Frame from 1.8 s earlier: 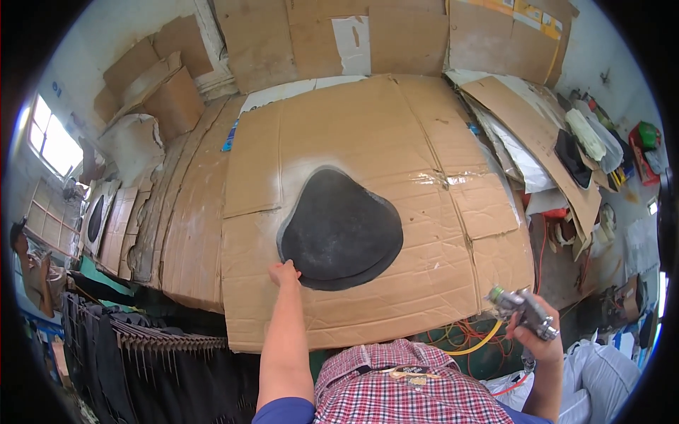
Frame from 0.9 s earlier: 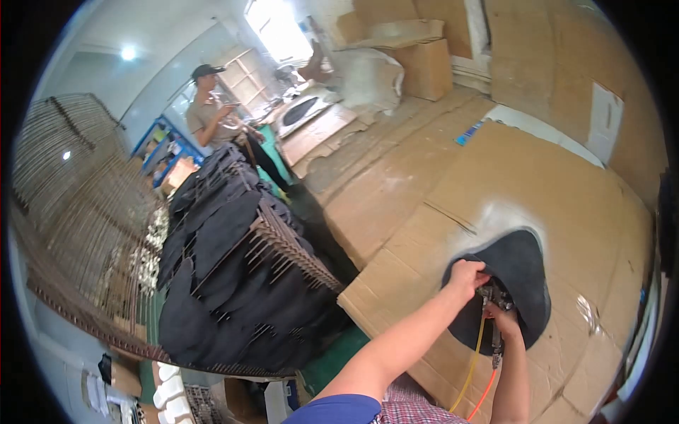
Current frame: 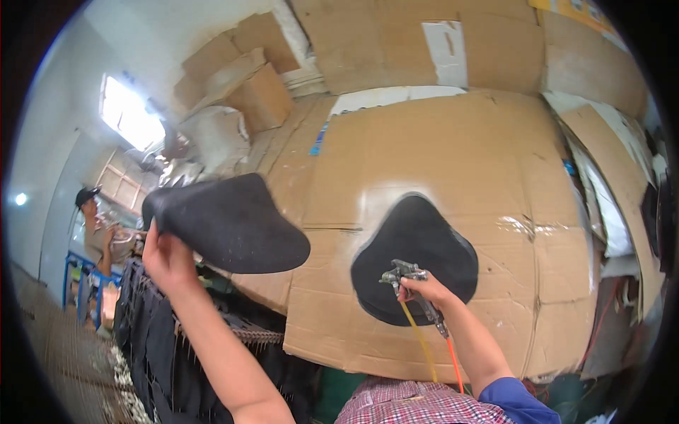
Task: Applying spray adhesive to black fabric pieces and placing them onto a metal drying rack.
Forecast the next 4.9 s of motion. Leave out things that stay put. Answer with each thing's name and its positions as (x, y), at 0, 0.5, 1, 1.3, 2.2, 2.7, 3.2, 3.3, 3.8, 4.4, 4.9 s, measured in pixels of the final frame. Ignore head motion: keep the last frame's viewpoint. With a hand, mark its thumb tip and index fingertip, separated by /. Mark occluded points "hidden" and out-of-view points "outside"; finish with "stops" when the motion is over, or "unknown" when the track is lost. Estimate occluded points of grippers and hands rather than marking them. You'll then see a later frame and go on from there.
metal spray gun: (410, 278) (482, 398) outside outside outside outside outside outside outside (424, 401) (315, 422)
black fabric piece: (228, 223) (223, 336) (203, 327) (197, 330) (207, 329) (211, 335) (214, 338) (214, 340) (211, 356) (172, 404) outside
left hand: (162, 223)/(160, 207) (185, 307)/(189, 298) (183, 306)/(187, 295) (184, 306)/(186, 298) (192, 302)/(196, 294) (198, 303)/(201, 295) (201, 304)/(204, 297) (202, 306)/(205, 299) (202, 324)/(206, 316) (148, 375)/(148, 367) outside
right hand: (403, 281)/(399, 283) (466, 410)/(477, 379) outside outside/(429, 408) outside outside outside outside outside (419, 418)/(422, 388) outside/(310, 414)

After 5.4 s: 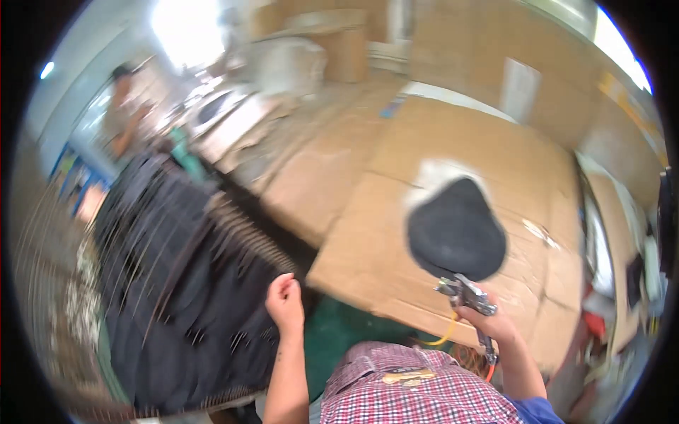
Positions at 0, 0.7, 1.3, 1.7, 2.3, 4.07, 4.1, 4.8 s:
metal spray gun: (469, 296) (526, 289) (532, 277) (470, 270) (460, 247) (393, 303) (392, 304) (335, 319)
black fabric piece: (143, 344) (143, 344) (143, 344) (143, 344) (143, 344) (116, 349) (116, 348) (122, 339)
black fabric piece: (457, 230) (457, 230) (459, 230) (457, 228) (462, 188) (196, 246) stops
left hand: (292, 284)/(289, 278) (428, 221)/(424, 222) (422, 225)/(421, 224) (445, 222)/(442, 220) (453, 145)/(450, 144) (138, 347)/(134, 348) (137, 345)/(134, 347) (113, 349)/(111, 349)
right hand: (461, 314)/(459, 291) (518, 299)/(521, 280) (524, 283)/(523, 272) (472, 278)/(467, 262) (460, 247)/(455, 250) (391, 313)/(386, 305) (389, 314)/(384, 305) (335, 330)/(329, 321)

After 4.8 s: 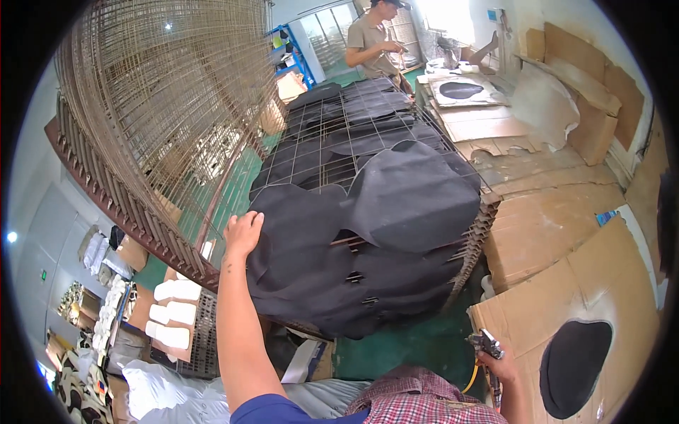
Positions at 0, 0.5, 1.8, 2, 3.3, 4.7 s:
black fabric piece: (577, 366) (577, 366) (577, 366) (577, 366) (577, 366) (584, 350)
left hand: (258, 215)/(252, 212) (236, 226)/(231, 238) (538, 257)/(542, 239) (551, 277)/(554, 261) (550, 316)/(552, 314) (566, 331)/(564, 324)

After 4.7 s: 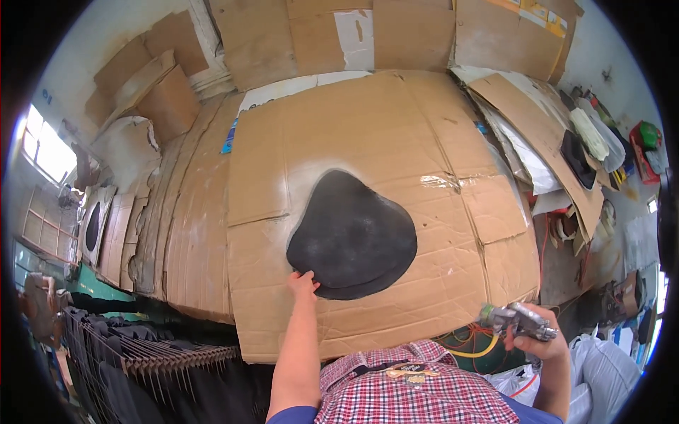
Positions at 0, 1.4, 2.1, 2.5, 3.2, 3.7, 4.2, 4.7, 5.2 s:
metal spray gun: (522, 321) (366, 262) (284, 343) (259, 366) (473, 340) (464, 385) (484, 380) (480, 355) (504, 347)
black fabric piece: (351, 233) (152, 145) hidden hidden hidden hidden hidden hidden hidden
left hand: (310, 271)/(303, 269) (106, 203)/(110, 177) unknown
right hand: (514, 343)/(511, 308) (362, 270)/(360, 271) (288, 353)/(283, 347) (263, 374)/(263, 371) (461, 352)/(462, 321) (453, 403)/(460, 362) (464, 396)/(481, 355) (464, 374)/(469, 336) (487, 370)/(495, 331)

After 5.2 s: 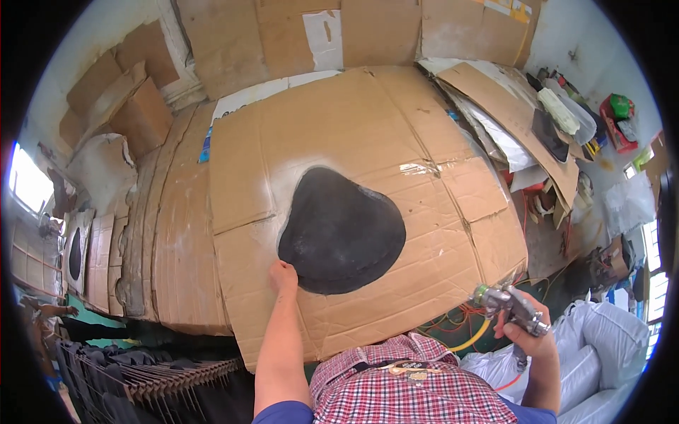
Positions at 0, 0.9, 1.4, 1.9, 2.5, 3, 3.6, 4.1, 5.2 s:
metal spray gun: (515, 308) (517, 306) (514, 275) (460, 244) (386, 240) (377, 239) (416, 235) (439, 212) (439, 212)
black fabric piece: (341, 230) (339, 229) (339, 226) (333, 213) (286, 185) (277, 186) (289, 210) (300, 208) (78, 371)
left hand: (285, 265)/(286, 266) (300, 260)/(294, 256) (299, 261)/(293, 254) (293, 225)/(285, 214) (249, 185)/(248, 176) (220, 158)/(227, 149) (248, 210)/(251, 202) (268, 198)/(268, 182) unknown
right hand: (503, 333)/(503, 295) (511, 323)/(509, 289) (515, 280)/(509, 255) (460, 247)/(452, 223) (388, 238)/(388, 236) (383, 237)/(381, 230) (417, 227)/(415, 224) (342, 187)/(333, 174) (156, 310)/(142, 280)

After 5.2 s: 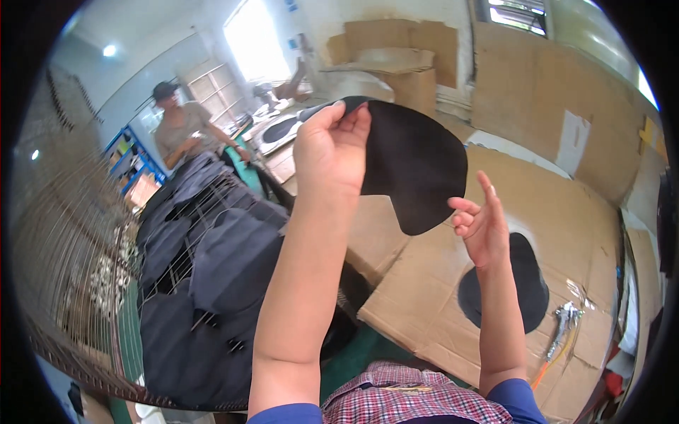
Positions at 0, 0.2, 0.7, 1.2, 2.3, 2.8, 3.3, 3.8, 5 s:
black fabric piece: (164, 247) (164, 247) (164, 247) (164, 247) (164, 247) (164, 247) (164, 247) (164, 247) (159, 263)
black fabric piece: (408, 159) (322, 192) (215, 173) (204, 184) (185, 159) (213, 199) (221, 203) (217, 199) (212, 198)
left hand: (341, 106)/(335, 99) (241, 123)/(240, 112) (151, 171)/(149, 168) (170, 203)/(157, 201) (153, 181)/(151, 182) (208, 221)/(205, 217) (201, 272)/(194, 262) (185, 222)/(182, 227) (128, 280)/(124, 280)
right hand: (495, 190)/(472, 179) (415, 181)/(389, 182) (221, 103)/(221, 107) (228, 140)/(226, 142) (188, 111)/(192, 111) (242, 164)/(243, 166) (243, 173)/(246, 161) (235, 185)/(234, 168) (241, 188)/(237, 178)

